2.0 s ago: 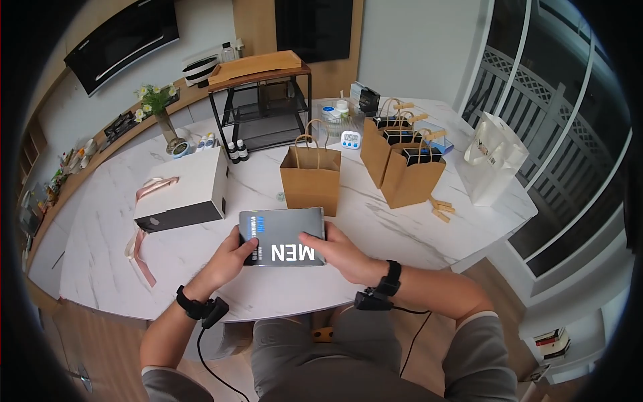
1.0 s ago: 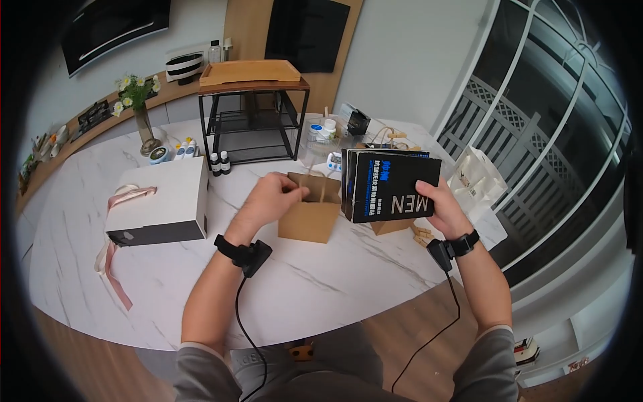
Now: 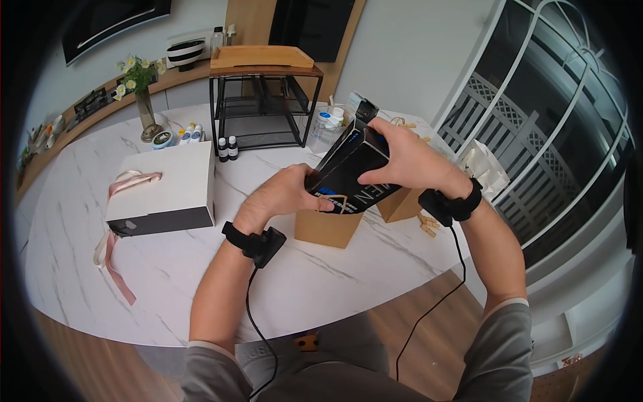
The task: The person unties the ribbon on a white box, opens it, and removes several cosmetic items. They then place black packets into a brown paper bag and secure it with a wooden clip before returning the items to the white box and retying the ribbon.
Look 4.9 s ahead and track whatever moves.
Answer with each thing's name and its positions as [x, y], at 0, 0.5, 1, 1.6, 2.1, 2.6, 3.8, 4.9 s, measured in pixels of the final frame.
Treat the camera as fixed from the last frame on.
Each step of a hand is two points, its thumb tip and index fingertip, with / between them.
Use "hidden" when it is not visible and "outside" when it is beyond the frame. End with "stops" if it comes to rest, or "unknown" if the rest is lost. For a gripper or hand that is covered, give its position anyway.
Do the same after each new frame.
stack of black MEN packets: [352, 171] [339, 186] [296, 203] stops
brown paper bag: [327, 223] [335, 225] [336, 220] [306, 214] [300, 221] [295, 231] stops
wooden clip: hidden hidden hidden [426, 230] [388, 222] [344, 174] [311, 167] [309, 170]
left hand: [331, 209]/[315, 183] [333, 211]/[320, 183] [326, 207]/[315, 181] [306, 193]/[293, 135] [311, 166]/[306, 165] [291, 180]/[293, 163] [290, 175]/[289, 171] [294, 180]/[292, 169]
right hand: [363, 180]/[366, 137] [342, 210]/[346, 171] [425, 174]/[428, 171] [428, 235]/[430, 234] [396, 229]/[396, 221] [359, 178]/[352, 174] [324, 162]/[336, 164] [319, 166]/[333, 165]

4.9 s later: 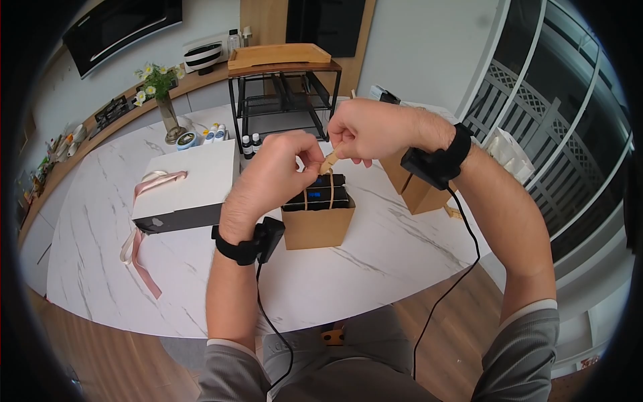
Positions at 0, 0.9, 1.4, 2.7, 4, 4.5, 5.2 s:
stack of black MEN packets: [320, 194] [407, 206] [452, 202] [461, 187] stops
brown paper bag: [318, 223] [398, 234] [440, 222] [439, 205] stops
wooden clip: [330, 162] [440, 176] [479, 178] [483, 167] stops
white gift box with pink ribbon: [185, 187] [185, 187] [185, 187] [191, 188] [256, 220] [262, 219] [263, 220]
left hand: [315, 172]/[313, 161] [395, 234]/[383, 181] [422, 240]/[412, 200] [183, 196]/[174, 176] [233, 222]/[193, 207] [221, 217]/[220, 214] [221, 198]/[220, 196]
right hand: [340, 158]/[354, 156] [416, 237]/[427, 204] [448, 239]/[448, 227] [353, 187]/[363, 190] [342, 239]/[341, 208] stops

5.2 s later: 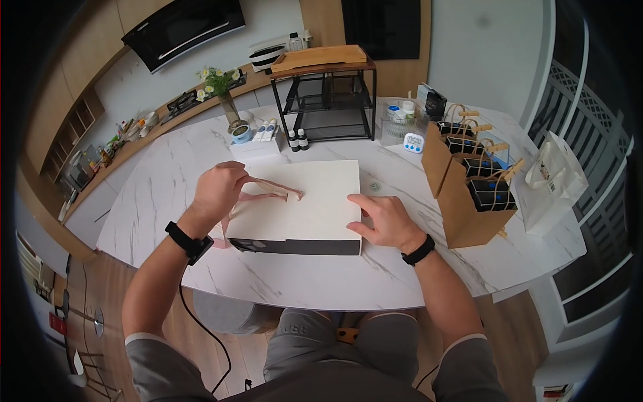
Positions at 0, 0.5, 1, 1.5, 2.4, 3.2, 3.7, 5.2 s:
white gift box with pink ribbon: [296, 206] [296, 207] [296, 207] [298, 204] [299, 205] [301, 207] [296, 205] [278, 201]
left hand: [244, 178]/[246, 177] [298, 238]/[308, 222] [370, 292]/[394, 271] [358, 240]/[379, 203] [337, 248]/[342, 207] [295, 242]/[295, 198] [289, 234]/[296, 193] [336, 237]/[341, 209]
right hand: [351, 226]/[352, 198] [352, 226]/[350, 199] [362, 214]/[355, 203] [372, 221]/[351, 188] [363, 220]/[353, 194] [374, 209]/[364, 180] [363, 222]/[348, 187] [404, 167]/[403, 156]

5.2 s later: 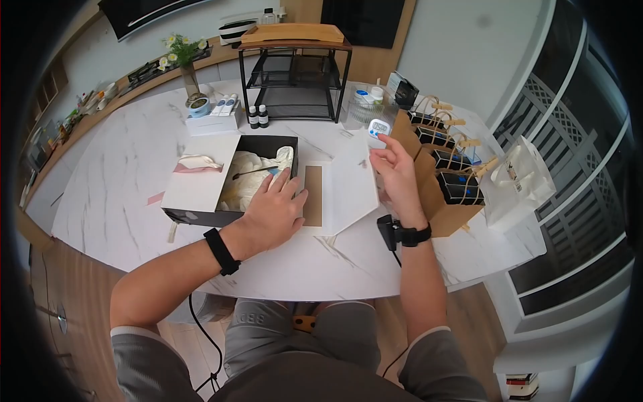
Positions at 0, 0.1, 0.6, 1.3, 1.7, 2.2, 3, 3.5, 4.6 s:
pair of white tubes with blue labels: [225, 106] [225, 106] [225, 106] [225, 106] [225, 106] [225, 106] [225, 113] [225, 118] [213, 133]
left hand: [296, 222]/[302, 193] [290, 218]/[297, 190] [218, 183]/[218, 152] [129, 165]/[129, 143] [134, 178]/[127, 158] [134, 170]/[130, 136] [235, 106]/[230, 95] [239, 107]/[230, 99] [229, 121]/[226, 108]
right hand: [373, 153]/[372, 141] [371, 162]/[374, 146] [360, 183]/[361, 167] [346, 185]/[347, 172] [316, 164]/[318, 136] [316, 171]/[323, 174] [319, 188]/[318, 180] [316, 186]/[317, 184] [313, 192]/[313, 189]

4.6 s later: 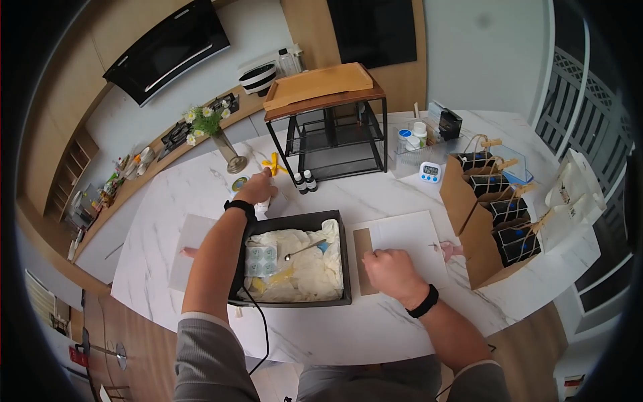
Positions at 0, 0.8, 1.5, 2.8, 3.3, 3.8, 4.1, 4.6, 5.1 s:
pair of white tubes with blue labels: [262, 205] [326, 278] stops
round blue jar: [239, 185] [239, 185] [239, 185] [261, 284] [257, 289] stops
small white box with grey stripe: [261, 196] [261, 196] [261, 196] [261, 196] [268, 196] [258, 175] [323, 211] [334, 225] [322, 228]
left hand: [275, 191]/[268, 175] [333, 266]/[327, 255] [319, 281]/[319, 258] [261, 300]/[257, 274] [248, 201]/[271, 179] [245, 193]/[258, 156] [316, 236]/[329, 180] [328, 251]/[323, 194] [299, 255]/[299, 209]
right hand: [373, 265]/[373, 261] [370, 261]/[375, 263] [369, 260]/[376, 263] [367, 260]/[375, 262] [367, 261]/[375, 264] [372, 262]/[377, 263] [364, 258]/[368, 232] [364, 255]/[375, 223] [361, 257]/[368, 231]

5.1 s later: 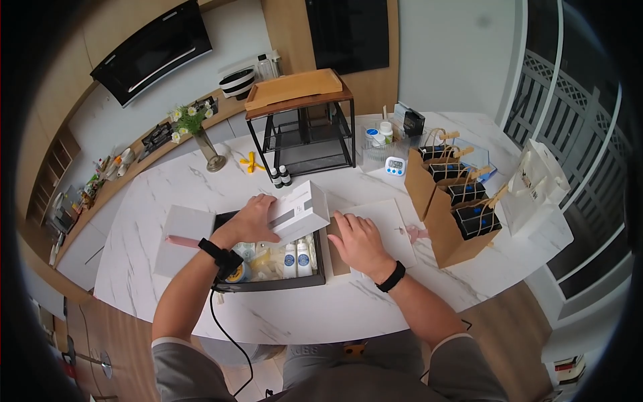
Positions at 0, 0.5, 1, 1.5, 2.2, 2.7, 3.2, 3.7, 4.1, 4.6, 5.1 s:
small white box with grey stripe: [296, 214] [320, 214] [320, 215] [321, 214] [313, 216] [314, 224] [316, 224] [300, 220] [279, 228] [274, 234] [270, 235]
left hand: [275, 239]/[275, 197] [306, 238]/[305, 198] [303, 240]/[315, 194] [304, 242]/[328, 198] [288, 243]/[288, 195] [276, 261]/[297, 204] [289, 233]/[301, 209] [259, 197]/[259, 200] [230, 218]/[233, 221] [227, 242]/[239, 246] [228, 246]/[241, 250]
right hand: [331, 237]/[337, 213] [349, 220]/[358, 196] [345, 222]/[355, 198] [343, 223]/[355, 199] [340, 225]/[352, 202] [342, 222]/[354, 200] [353, 226]/[362, 199] [339, 230]/[342, 203] [340, 199]/[344, 175] [283, 176]/[272, 167] [280, 180]/[276, 175]

